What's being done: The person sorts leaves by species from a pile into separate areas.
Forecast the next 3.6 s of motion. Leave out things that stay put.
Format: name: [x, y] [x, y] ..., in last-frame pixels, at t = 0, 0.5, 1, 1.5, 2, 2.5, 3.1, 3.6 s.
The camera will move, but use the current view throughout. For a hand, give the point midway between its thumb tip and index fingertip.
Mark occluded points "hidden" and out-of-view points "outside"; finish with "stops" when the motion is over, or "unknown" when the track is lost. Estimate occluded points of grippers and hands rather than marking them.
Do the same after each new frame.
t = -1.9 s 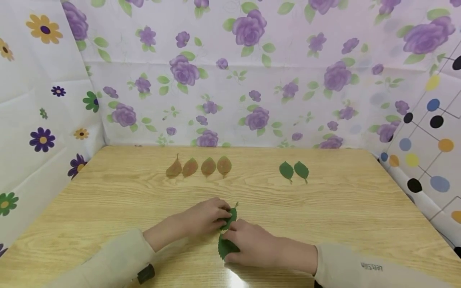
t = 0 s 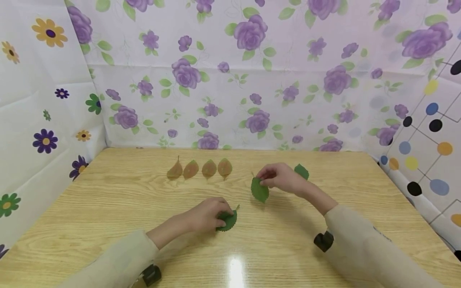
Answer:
green serrated leaf: [260, 190] [272, 169] stops
green serrated leaf: [228, 221] [228, 221] [227, 221] [227, 220] [236, 198] [256, 174] [258, 171] [259, 171]
left hand: [226, 219] [227, 216] [228, 213] [227, 213] [232, 193] [251, 172] [251, 169] [252, 168]
right hand: [256, 181] [271, 161] [272, 163] stops

